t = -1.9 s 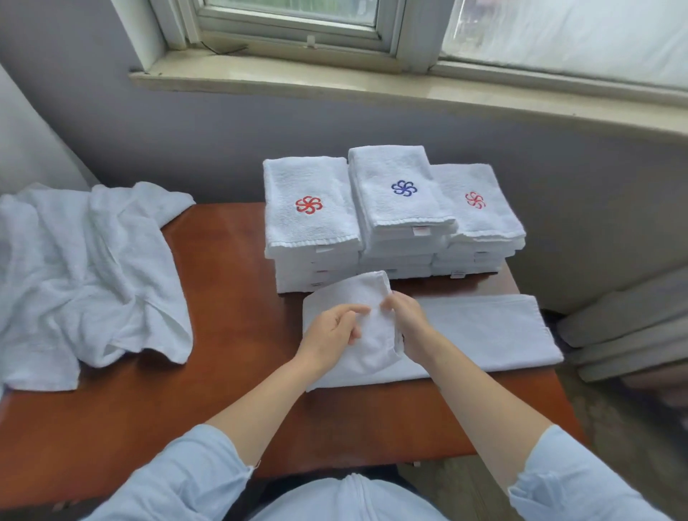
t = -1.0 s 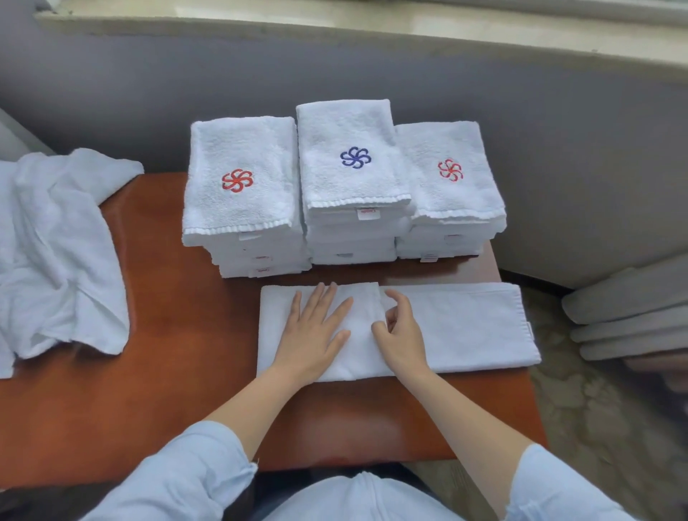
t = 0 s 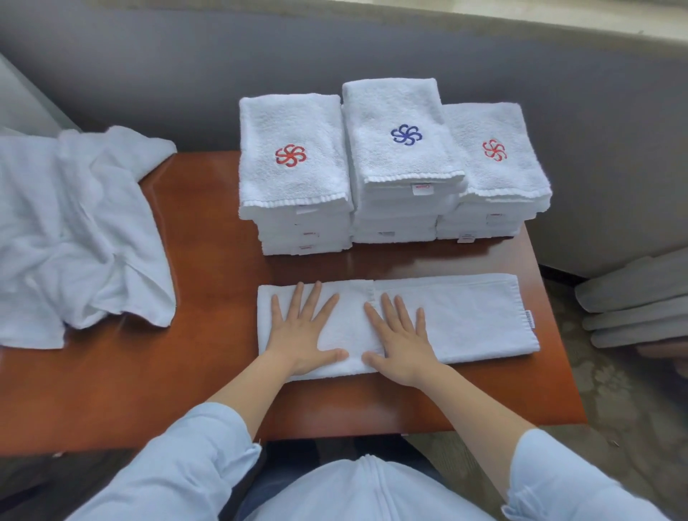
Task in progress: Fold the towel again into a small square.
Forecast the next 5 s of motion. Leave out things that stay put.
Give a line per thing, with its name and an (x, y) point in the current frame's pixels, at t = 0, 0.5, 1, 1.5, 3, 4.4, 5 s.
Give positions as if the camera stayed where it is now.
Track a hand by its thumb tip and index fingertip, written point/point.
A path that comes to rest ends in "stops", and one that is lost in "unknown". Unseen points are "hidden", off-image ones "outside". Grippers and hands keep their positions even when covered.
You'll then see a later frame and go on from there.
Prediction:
white towel with red flower: (396, 324) (364, 342) (368, 348) (398, 342) (258, 368) (284, 364) (284, 366)
left hand: (347, 349)/(333, 290) (329, 354)/(324, 313) (437, 317)/(447, 293) (479, 289)/(493, 277) (241, 318)/(246, 321) (250, 386)/(312, 336) (239, 399)/(290, 332)
right hand: (366, 351)/(368, 302) (362, 376)/(363, 327) (469, 357)/(495, 335) (499, 346)/(519, 334) (268, 387)/(271, 375) (269, 403)/(321, 364) (271, 405)/(324, 380)

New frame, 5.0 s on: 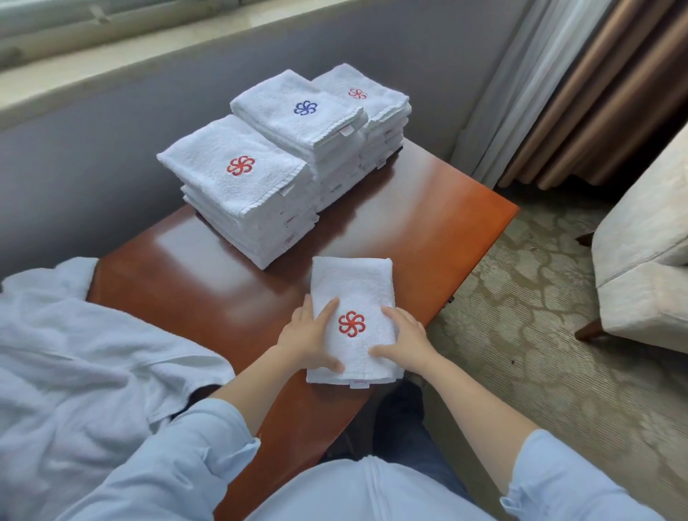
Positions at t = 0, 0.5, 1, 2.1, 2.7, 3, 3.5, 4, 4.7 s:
white towel with red flower: (353, 319) (356, 353) (367, 340) (409, 36) (373, 56) (358, 81) (352, 88) stops
left hand: (343, 368)/(335, 296) (321, 355)/(338, 332) (337, 353)/(344, 309) (393, 55)/(374, 7) (362, 72)/(338, 43) (350, 97)/(325, 71) (346, 108)/(324, 85) (370, 99)/(344, 81) (255, 250)/(190, 245)
right hand: (368, 348)/(383, 306) (388, 377)/(388, 341) (401, 368)/(398, 319) (447, 46)/(433, 6) (404, 55)/(383, 31) (386, 79)/(363, 60) (382, 88)/(361, 69) (392, 96)/(367, 68) (281, 214)/(217, 187)

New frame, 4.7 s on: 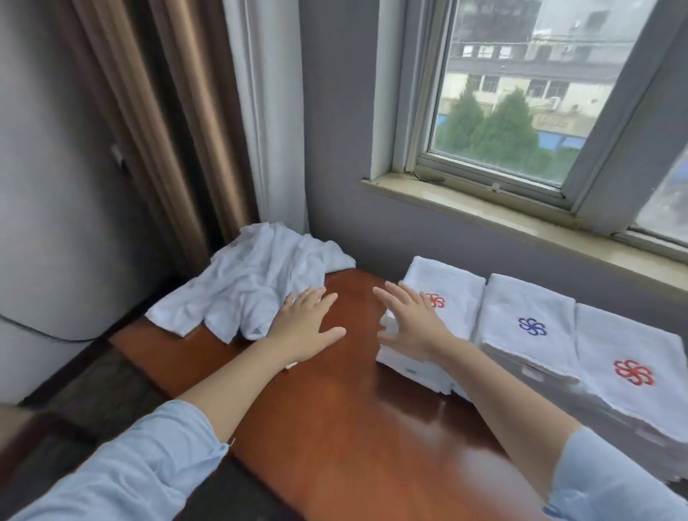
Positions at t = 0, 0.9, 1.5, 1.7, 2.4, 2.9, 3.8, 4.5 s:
white towel with faint dark flower: (301, 279) (301, 279) (300, 295) (299, 292) (295, 312) (289, 286) (373, 361) (376, 477)
left hand: (342, 324)/(334, 289) (273, 285)/(274, 268) (287, 290)/(288, 278) (289, 285)/(289, 276) (287, 314)/(297, 303) (287, 257)/(286, 262) (355, 237)/(355, 247) (363, 433)/(360, 437)
right hand: (379, 332)/(374, 284) (300, 278)/(295, 254) (297, 265)/(294, 265) (303, 257)/(303, 260) (308, 298)/(308, 307) (303, 253)/(310, 276) (425, 305)/(458, 329) (421, 520)/outside

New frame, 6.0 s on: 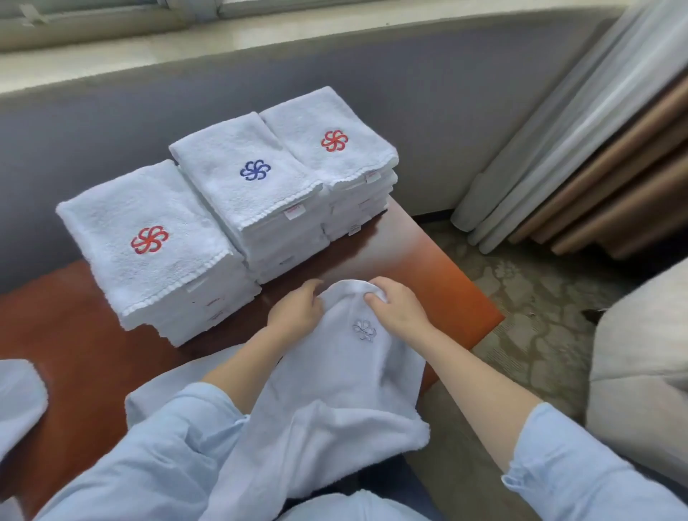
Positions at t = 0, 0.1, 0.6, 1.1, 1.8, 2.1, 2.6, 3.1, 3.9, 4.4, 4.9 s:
white towel with faint dark flower: (317, 403) (330, 393) (382, 345) (351, 347) (351, 347) (351, 347) (338, 354) (295, 381) (297, 374) (319, 371) (326, 390)
left hand: (317, 299)/(321, 283) (333, 283)/(340, 285) (418, 237)/(427, 224) (380, 283)/(381, 270) (170, 421)/(181, 397) (149, 457)/(157, 443) (162, 446)/(170, 437) (40, 414)/(56, 400) (176, 478)/(172, 480) (209, 519)/outside outside
right hand: (369, 294)/(365, 296) (389, 285)/(384, 286) (474, 262)/(462, 262) (415, 281)/(405, 269) (240, 395)/(223, 387) (185, 457)/(176, 460) (222, 485)/(215, 485) outside (253, 456)/(230, 464) (269, 456)/(264, 457) (275, 468)/(263, 485)

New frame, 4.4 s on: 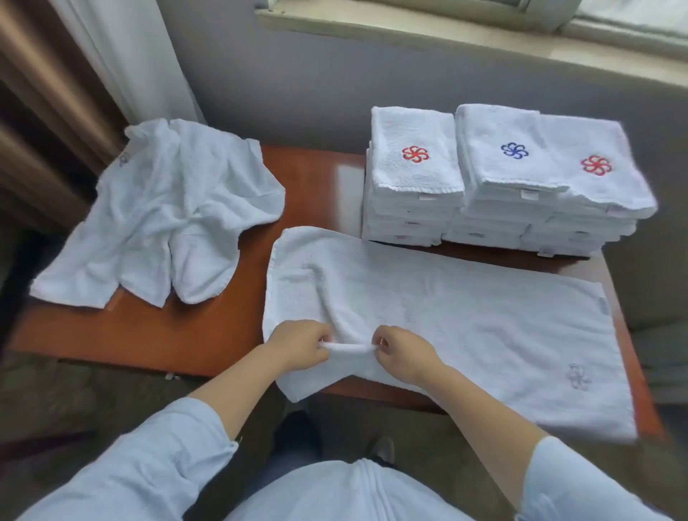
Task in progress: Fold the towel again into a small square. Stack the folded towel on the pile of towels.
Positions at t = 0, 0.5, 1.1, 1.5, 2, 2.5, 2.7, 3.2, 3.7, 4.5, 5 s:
white towel with faint dark flower: (446, 328) (450, 339) (434, 331) (421, 328) (419, 323) (406, 304) (408, 312) (409, 339) (404, 339) (401, 337) (452, 345)
left hand: (325, 347)/(322, 350) (302, 342)/(306, 348) (324, 260)/(330, 251) (299, 248)/(313, 234) (289, 227)/(297, 232) (285, 194)/(294, 198) (275, 210)/(285, 214) (256, 260)/(268, 258) (314, 266)/(326, 267) (453, 329)/(462, 310) (481, 285)/(480, 283)
right hand: (380, 346)/(374, 346) (385, 354)/(369, 357) (400, 274)/(394, 261) (386, 264)/(382, 249) (419, 255)/(412, 256) (424, 228)/(422, 227) (420, 239)/(421, 241) (384, 302)/(383, 304) (417, 313)/(405, 308) (568, 327)/(544, 302) (614, 296)/(592, 287)

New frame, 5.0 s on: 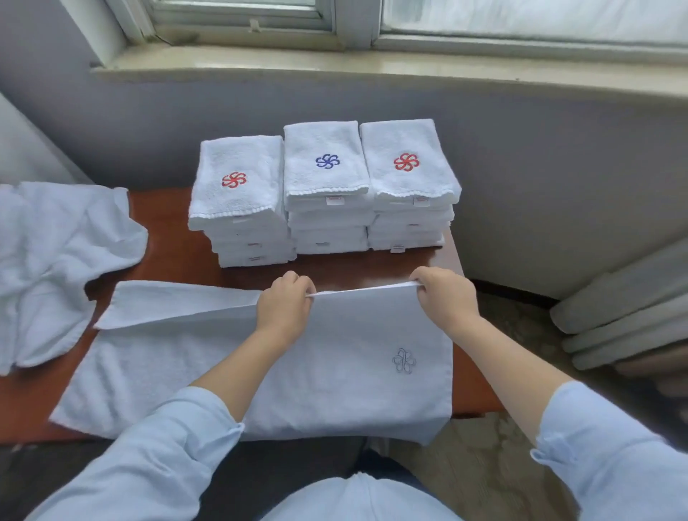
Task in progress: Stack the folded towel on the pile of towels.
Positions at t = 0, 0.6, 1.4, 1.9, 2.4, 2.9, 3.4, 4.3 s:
white towel with faint dark flower: (269, 360) (252, 373) (275, 360) (299, 343) (300, 341) (306, 351) (309, 352) (273, 352)
left hand: (307, 294)/(309, 291) (310, 339)/(317, 339) (365, 341)/(376, 309) (382, 303)/(379, 279) (387, 302)/(386, 275) (330, 321)/(322, 284) (221, 337)/(241, 320) (141, 319)/(142, 309)
right hand: (429, 282)/(415, 276) (437, 366)/(433, 367) (420, 355)/(412, 319) (438, 296)/(433, 280) (467, 274)/(455, 268) (364, 313)/(351, 298) (281, 330)/(271, 315) (192, 320)/(190, 314)

